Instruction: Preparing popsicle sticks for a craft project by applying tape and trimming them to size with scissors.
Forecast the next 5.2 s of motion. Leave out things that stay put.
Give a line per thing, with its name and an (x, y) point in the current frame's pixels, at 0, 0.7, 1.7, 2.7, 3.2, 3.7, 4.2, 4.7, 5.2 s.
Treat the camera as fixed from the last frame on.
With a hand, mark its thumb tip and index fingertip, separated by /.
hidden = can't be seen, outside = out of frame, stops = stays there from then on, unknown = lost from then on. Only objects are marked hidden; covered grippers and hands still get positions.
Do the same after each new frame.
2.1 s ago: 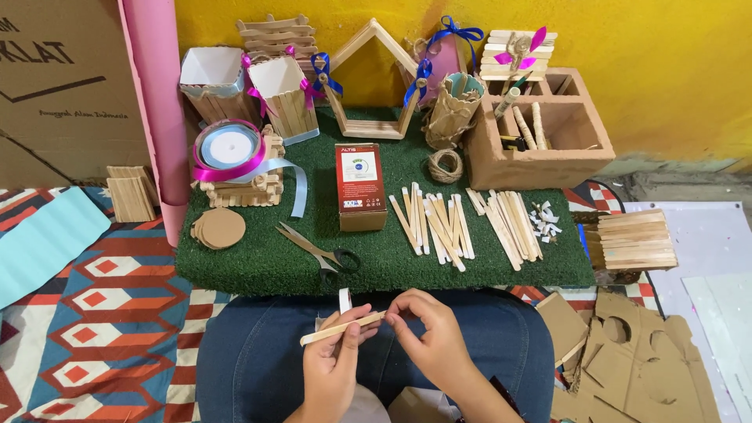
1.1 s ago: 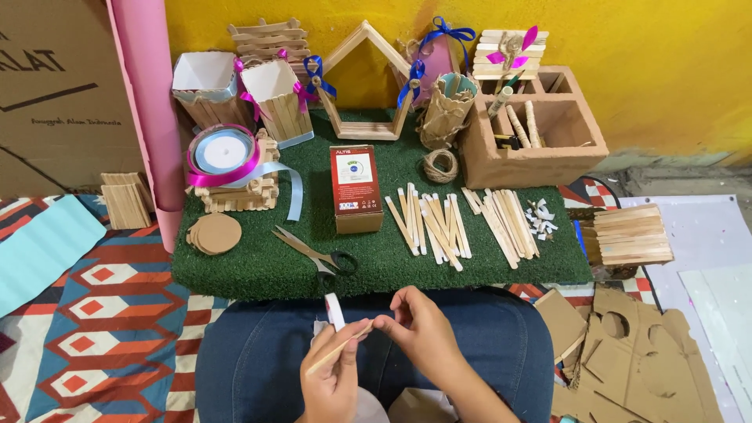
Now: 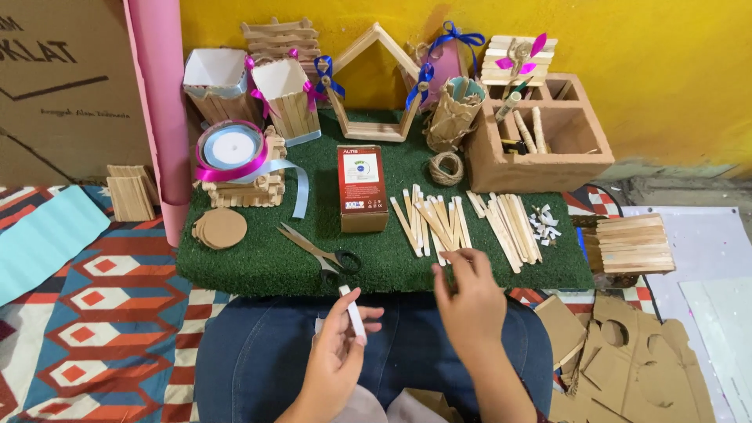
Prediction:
black-handled scissors: (323, 256) (323, 256) (348, 273) (386, 349) (387, 351) (358, 294) (318, 261) stops
white tape roll: (354, 315) (326, 320) (302, 339) (337, 338) (339, 340) (299, 337) (308, 329) (331, 338) (339, 337)
left hand: (360, 344)/(361, 293) (355, 357)/(348, 300) (302, 341)/(308, 321) (341, 354)/(347, 329) (340, 362)/(348, 336) (292, 342)/(292, 310) (297, 324)/(302, 297) (329, 332)/(329, 296) (336, 337)/(331, 293)
right hand: (438, 269)/(445, 255) (355, 335)/(359, 328) (365, 296)/(364, 280) (388, 397)/(394, 356) (389, 396)/(402, 361) (367, 322)/(368, 292) (338, 282)/(337, 262) (336, 309)/(337, 303) (496, 259)/(507, 242)

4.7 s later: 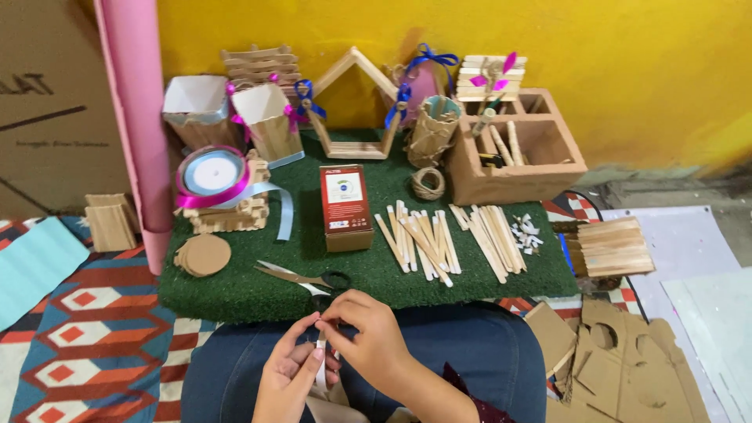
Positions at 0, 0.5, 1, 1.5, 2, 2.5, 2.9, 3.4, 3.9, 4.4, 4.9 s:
white tape roll: (321, 358) (329, 357) (332, 351) (351, 331) (358, 347) (354, 347) (352, 335) (347, 330) (337, 329) (336, 332) (315, 328)
wooden popsicle stick: hidden hidden (486, 238) (366, 367) (364, 383) (369, 364) (363, 365) (350, 375) (376, 293) (370, 273) (370, 273)
left hand: (318, 353)/(317, 316) (326, 357)/(320, 313) (337, 359)/(339, 319) (366, 350)/(366, 325) (378, 363)/(380, 346) (375, 360)/(375, 344) (369, 356)/(372, 347) (357, 346)/(360, 336) (340, 349)/(325, 302) (344, 365)/(328, 306) (339, 369)/(321, 311)
right hand: (323, 329)/(324, 324) (481, 270)/(490, 252) (496, 260)/(506, 247) (394, 352)/(394, 338) (393, 349)/(388, 343) (388, 348)/(382, 341) (379, 346)/(381, 340) (363, 376)/(365, 354) (381, 302)/(384, 279) (356, 322)/(353, 316) (334, 358)/(336, 338)

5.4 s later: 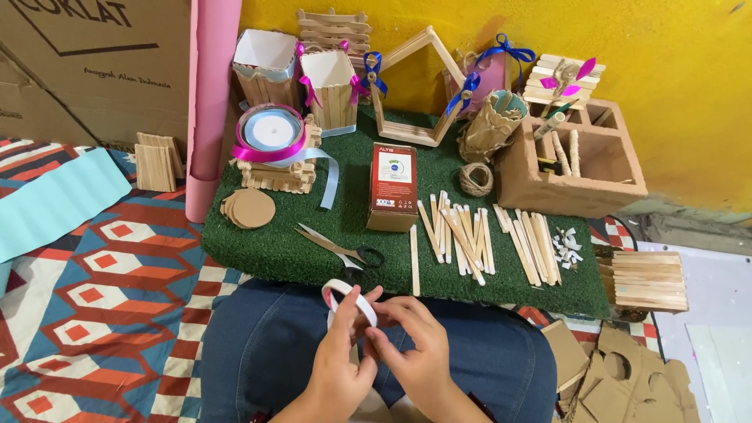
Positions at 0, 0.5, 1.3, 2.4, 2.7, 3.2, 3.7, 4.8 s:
black-handled scissors: (341, 251) (341, 251) (341, 251) (368, 280) (387, 333) (400, 342) stops
white tape roll: (349, 305) (339, 310) (335, 307) (326, 329) (331, 325) (345, 353) stops
left hand: (373, 351)/(359, 289) (370, 352)/(367, 295) (358, 352)/(358, 291) (323, 325)/(331, 303) (327, 333)/(335, 307) (343, 351)/(355, 324) (347, 355)/(361, 327) (348, 358)/(361, 329)
right hand: (370, 335)/(373, 309) (371, 327)/(371, 309) (360, 320)/(363, 314) (389, 303)/(372, 276) (388, 389)/(394, 336) (405, 381)/(407, 349) (410, 385)/(408, 350) (413, 391)/(407, 350)

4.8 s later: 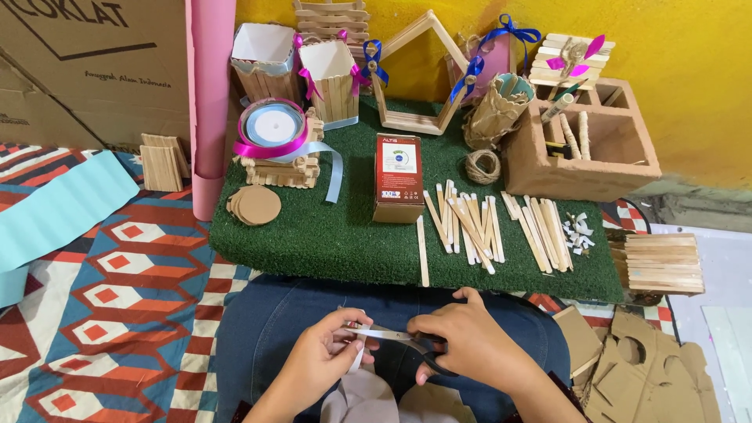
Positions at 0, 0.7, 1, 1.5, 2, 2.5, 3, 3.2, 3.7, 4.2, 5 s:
black-handled scissors: (409, 338) (409, 342) (411, 342) (371, 259) (339, 236) stops
white tape roll: (356, 347) (360, 347) (362, 349) (327, 323) (333, 329) (348, 331) (373, 328) (361, 325) (380, 318) (373, 307) (369, 305)
wooden popsicle stick: (422, 250) (422, 250) (422, 250) (422, 250) (422, 250) (422, 250) (422, 250) (424, 254) (382, 318) (371, 316) (376, 333)
left hand: (356, 352)/(368, 323) (359, 354)/(372, 326) (358, 357)/(373, 329) (316, 321)/(320, 295) (315, 311)/(325, 295) (344, 320)/(349, 289) (364, 331)/(325, 276) (362, 329)/(353, 282) (392, 334)/(399, 318) (383, 317)/(392, 302) (394, 329)/(403, 316)
right hand: (423, 383)/(416, 343) (420, 385)/(418, 345) (426, 368)/(419, 346) (384, 281)/(386, 260) (354, 259)/(344, 239) (357, 300)/(363, 293) (393, 302)/(398, 301) (434, 283)/(453, 270) (424, 341)/(426, 322) (420, 325)/(420, 324) (411, 318)/(416, 321)

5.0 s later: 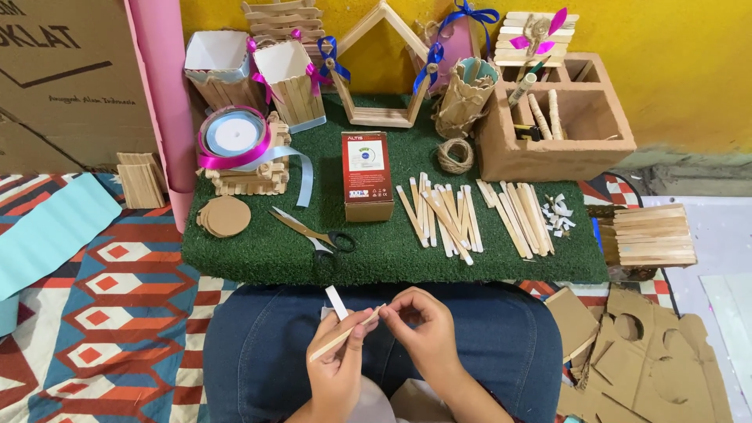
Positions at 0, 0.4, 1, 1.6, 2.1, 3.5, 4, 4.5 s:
black-handled scissors: (314, 237) (314, 237) (314, 237) (314, 237) (315, 238) (389, 336) stops
white tape roll: (337, 305) (345, 309) (353, 313) (322, 303) (315, 325) (340, 348) stops
wooden popsicle stick: (348, 333) (333, 316) (436, 220) hidden hidden hidden hidden hidden
left hand: (363, 328)/(373, 314) (347, 316)/(360, 301) (358, 332)/(345, 282) (353, 343)/(340, 287) (316, 329)/(317, 305) (338, 357)/(350, 324) (339, 359)/(353, 328) (339, 363)/(354, 332)
right hand: (384, 314)/(389, 318) (384, 328)/(373, 302) (429, 244)/(446, 228) (344, 322)/(348, 310) (326, 264)/(319, 249) (394, 383)/(398, 341) stops

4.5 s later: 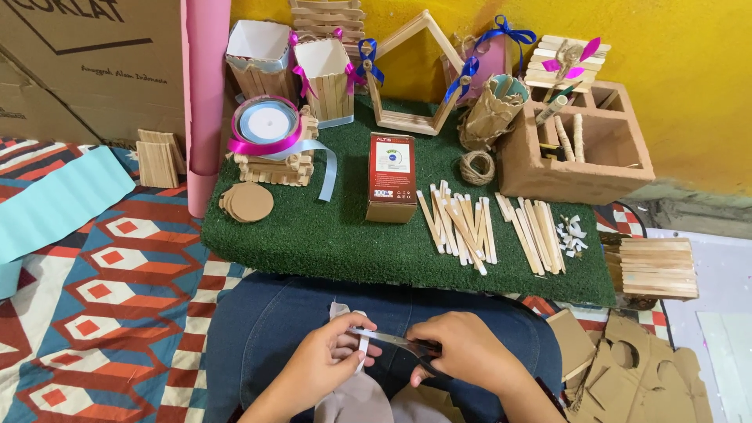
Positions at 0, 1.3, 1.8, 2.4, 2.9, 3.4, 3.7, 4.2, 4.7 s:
black-handled scissors: (405, 344) (361, 245) (347, 241) stops
white tape roll: (361, 344) (325, 316) (343, 322) (380, 336) (372, 335) (387, 316) (387, 312) (385, 335) (379, 329)
wooden popsicle stick: hidden hidden hidden hidden (537, 224) (479, 299) (411, 351) (393, 380) (389, 374)
left hand: (355, 361)/(372, 331) (314, 319)/(314, 284) (332, 321)/(335, 282) (379, 340)/(376, 289) (376, 338)/(378, 291) (399, 335)/(400, 302) (401, 331)/(404, 315) (400, 353)/(403, 341) (395, 354)/(405, 337)
right hand: (412, 391)/(415, 349) (366, 268)/(379, 243) (368, 268)/(361, 243) (383, 295)/(387, 298) (534, 240)/(542, 228) (479, 298)/(495, 274) (424, 340)/(431, 325) (418, 341)/(417, 336) (406, 338)/(415, 333)

